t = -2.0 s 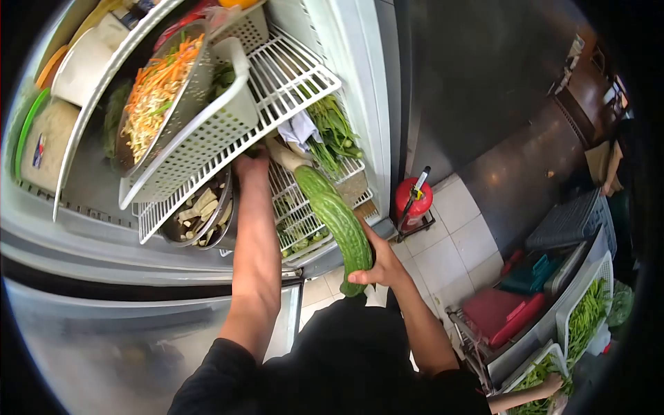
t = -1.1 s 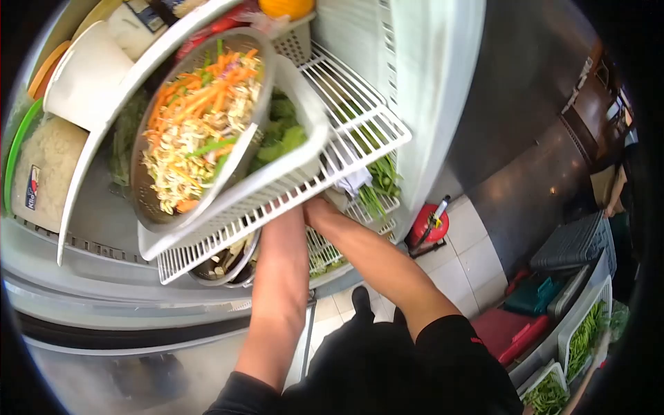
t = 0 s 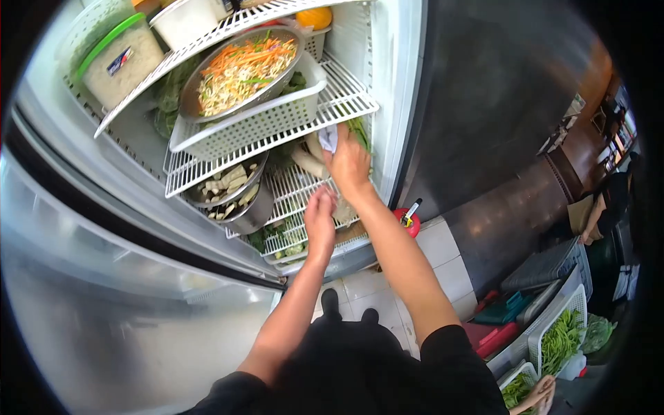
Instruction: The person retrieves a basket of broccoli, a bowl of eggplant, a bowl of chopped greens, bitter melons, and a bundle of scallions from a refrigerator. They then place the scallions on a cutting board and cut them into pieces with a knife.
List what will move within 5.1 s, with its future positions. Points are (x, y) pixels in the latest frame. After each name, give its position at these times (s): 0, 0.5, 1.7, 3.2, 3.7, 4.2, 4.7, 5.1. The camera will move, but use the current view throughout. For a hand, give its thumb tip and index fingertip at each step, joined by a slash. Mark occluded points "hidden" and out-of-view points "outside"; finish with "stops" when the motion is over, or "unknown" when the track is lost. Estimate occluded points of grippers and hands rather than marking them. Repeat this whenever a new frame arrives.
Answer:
paper-wrapped bundle of greens: (329, 138) (337, 174) (370, 338) (364, 286) (349, 167) (306, 131) (309, 147) (312, 149)
glass refrigerator door: (124, 306) (124, 306) (124, 306) (150, 294) (160, 340) (212, 392) (189, 408) (174, 345)
left hand: (326, 194)/(328, 187) (311, 255)/(317, 249) (319, 359)/(312, 341) (244, 383)/(246, 387) (268, 389)/(270, 393) (329, 384)/(318, 393) (376, 352)/(355, 361) (403, 327)/(381, 325)
right hand: (327, 150)/(342, 125) (351, 218)/(354, 201) (360, 329)/(371, 321) (340, 313)/(361, 290) (315, 131)/(323, 117) (286, 95)/(288, 82) (310, 113)/(319, 90) (407, 297)/(379, 296)

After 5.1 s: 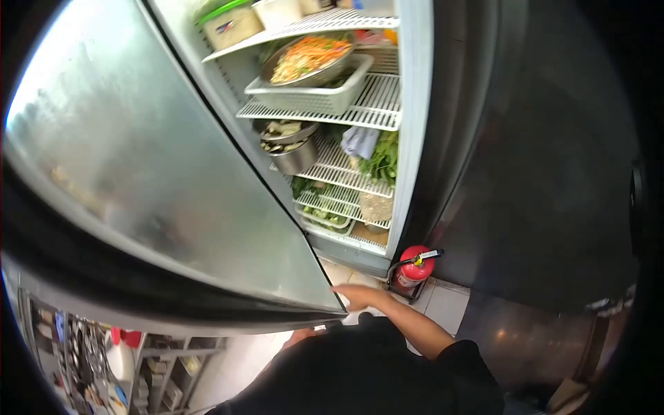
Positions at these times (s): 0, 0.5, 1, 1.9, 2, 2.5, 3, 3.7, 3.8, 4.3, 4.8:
glass refrigerator door: (171, 182) (304, 166) (304, 172) (206, 282) stops
left hand: (329, 325)/(320, 311) (316, 325)/(307, 317) (302, 346)/(298, 350) (229, 334)/(232, 337) (223, 343)/(226, 346) (233, 391)/(239, 392) (219, 406)/(232, 403) outside outside outside outside
right hand: (347, 304)/(330, 285) (372, 264)/(389, 256) (389, 247)/(393, 241) (271, 277)/(275, 277) (260, 278)/(263, 278) (213, 320)/(216, 319) (183, 368)/(187, 367) (168, 407)/(169, 404) (165, 412)/(166, 410) outside/(117, 414) (118, 407)/(115, 402)

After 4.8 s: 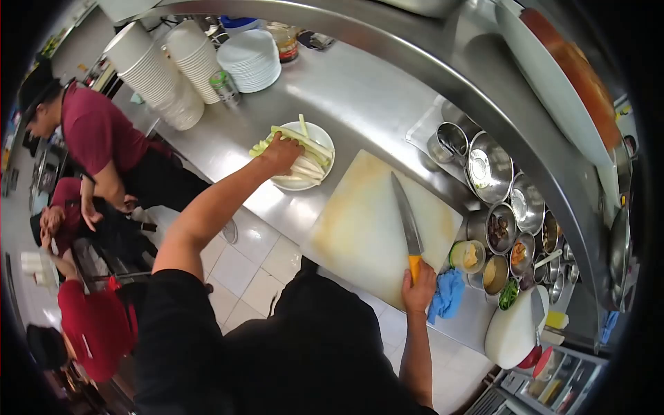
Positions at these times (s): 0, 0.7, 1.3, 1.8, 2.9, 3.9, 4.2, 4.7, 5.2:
orange-handled knife: (409, 228) (413, 227) (425, 259) (427, 258) (409, 275) (408, 277) (407, 275) (408, 280) (409, 274)
bunch of trimmed scallions: (303, 166) (363, 178) (404, 238) (402, 254) (400, 264) (403, 266) (402, 268) (400, 261) (404, 265)
left hand: (287, 162)/(299, 152) (328, 180)/(347, 167) (387, 225)/(392, 213) (387, 256)/(400, 250) (389, 261)/(400, 245) (391, 263)/(404, 249) stops
right hand: (410, 269)/(423, 258) (414, 267)/(426, 254) (423, 289)/(426, 284) (423, 289)/(425, 285) (400, 312)/(409, 309) (397, 314)/(405, 313) (401, 306)/(409, 301) (408, 318)/(413, 313) (406, 314)/(412, 306)

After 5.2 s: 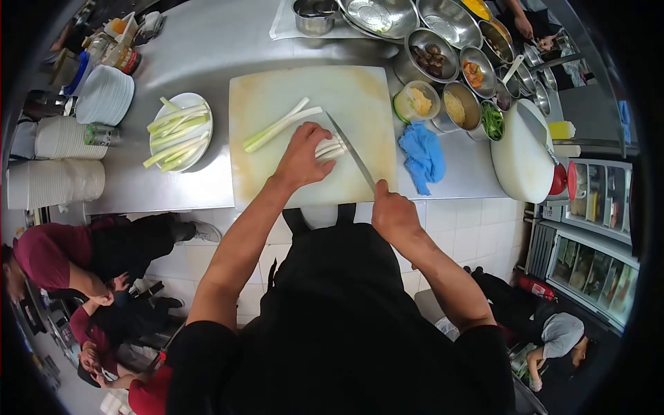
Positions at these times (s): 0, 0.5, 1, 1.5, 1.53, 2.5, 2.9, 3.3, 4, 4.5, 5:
orange-handled knife: (357, 159) (345, 166) (339, 168) (333, 170) (332, 170) (322, 181) (317, 185) (309, 181) (314, 178) (319, 176) (306, 188)
bunch of trimmed scallions: (320, 153) (319, 154) (319, 153) (318, 154) (317, 154) (312, 157) (310, 159) (307, 160) (318, 150) stops
left hand: (329, 155)/(332, 141) (326, 154)/(328, 142) (318, 157)/(320, 146) (312, 166)/(313, 154) (311, 166)/(313, 155) (301, 179)/(300, 162) (296, 183)/(292, 167) (293, 187)/(289, 170) (298, 177)/(295, 166) (289, 178)/(287, 166) (278, 177)/(276, 167)
right hand: (383, 204)/(384, 190) (371, 203)/(373, 190) (366, 205)/(367, 195) (364, 208)/(365, 199) (362, 208)/(363, 200) (358, 217)/(356, 209) (357, 218)/(355, 208) (342, 212)/(342, 203) (347, 209)/(347, 201) (348, 208)/(355, 202) (340, 215)/(341, 207)

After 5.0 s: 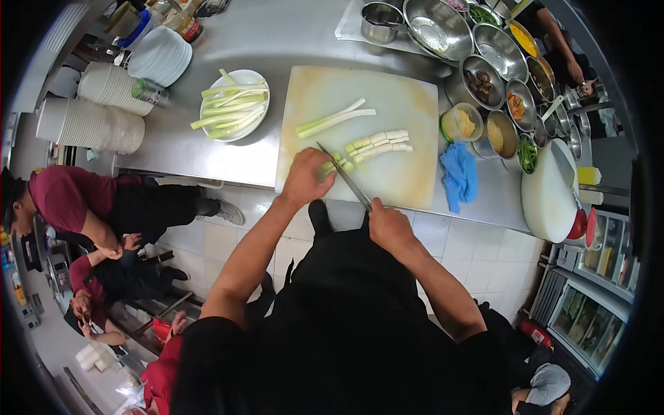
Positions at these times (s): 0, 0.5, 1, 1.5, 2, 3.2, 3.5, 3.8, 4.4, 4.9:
orange-handled knife: (350, 182) (355, 180) (371, 164) (370, 172) (364, 166) (364, 161) (354, 167) (355, 174) (340, 171) (331, 170)
bunch of trimmed scallions: (368, 146) (379, 141) (388, 135) stops
pair of trimmed scallions: (333, 119) (309, 119) (320, 154) (316, 157) (316, 156) (332, 151) (338, 147) (337, 148) (340, 146) (335, 148)
left hand: (326, 165)/(326, 156) (311, 124)/(314, 113) (334, 159)/(334, 141) (342, 152)/(347, 142) (338, 152)/(341, 143) (340, 151)/(342, 142) (336, 154)/(338, 148) (330, 155)/(332, 147) (324, 161)/(325, 151) (317, 161)/(317, 155)
right hand: (377, 214)/(379, 206) (377, 214)/(382, 207) (394, 206)/(397, 193) (395, 215)/(396, 202) (390, 210)/(390, 198) (390, 201)/(391, 191) (378, 207)/(378, 198) (380, 210)/(381, 202) (367, 209)/(367, 204) (359, 207)/(359, 197)

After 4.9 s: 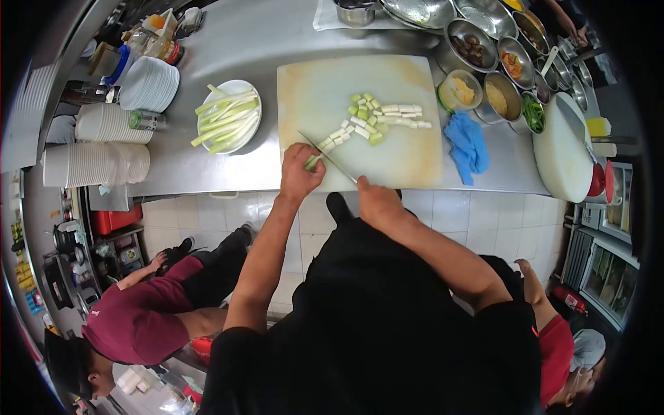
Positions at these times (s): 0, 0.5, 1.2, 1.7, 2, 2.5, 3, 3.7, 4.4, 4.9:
orange-handled knife: (333, 163) (346, 161) (329, 165) (330, 180) (342, 184) (382, 155) (408, 160) (351, 156) (366, 139) (364, 133)
pair of trimmed scallions: (334, 140) (330, 142) (327, 142) (323, 144) (324, 144) (334, 129) (361, 115) stops
bunch of trimmed scallions: (226, 131) (226, 131) (226, 131) (226, 131) (226, 131) (226, 131) (226, 131) (224, 113) (319, 140) (311, 141)
left hand: (318, 156)/(316, 150) (322, 156)/(318, 145) (317, 163)/(312, 154) (306, 172)/(305, 166) (306, 173)/(305, 167) (328, 138)/(312, 117) (314, 103)/(312, 87) (235, 126)/(232, 112) (342, 151)/(328, 120) (323, 143)/(320, 126)
right hand: (367, 195)/(367, 185) (384, 193)/(383, 183) (362, 198)/(363, 189) (372, 209)/(372, 201) (382, 210)/(380, 203) (408, 193)/(415, 186) (419, 197)/(427, 191) (377, 180)/(382, 173) (386, 166)/(391, 159) (383, 166)/(388, 159)

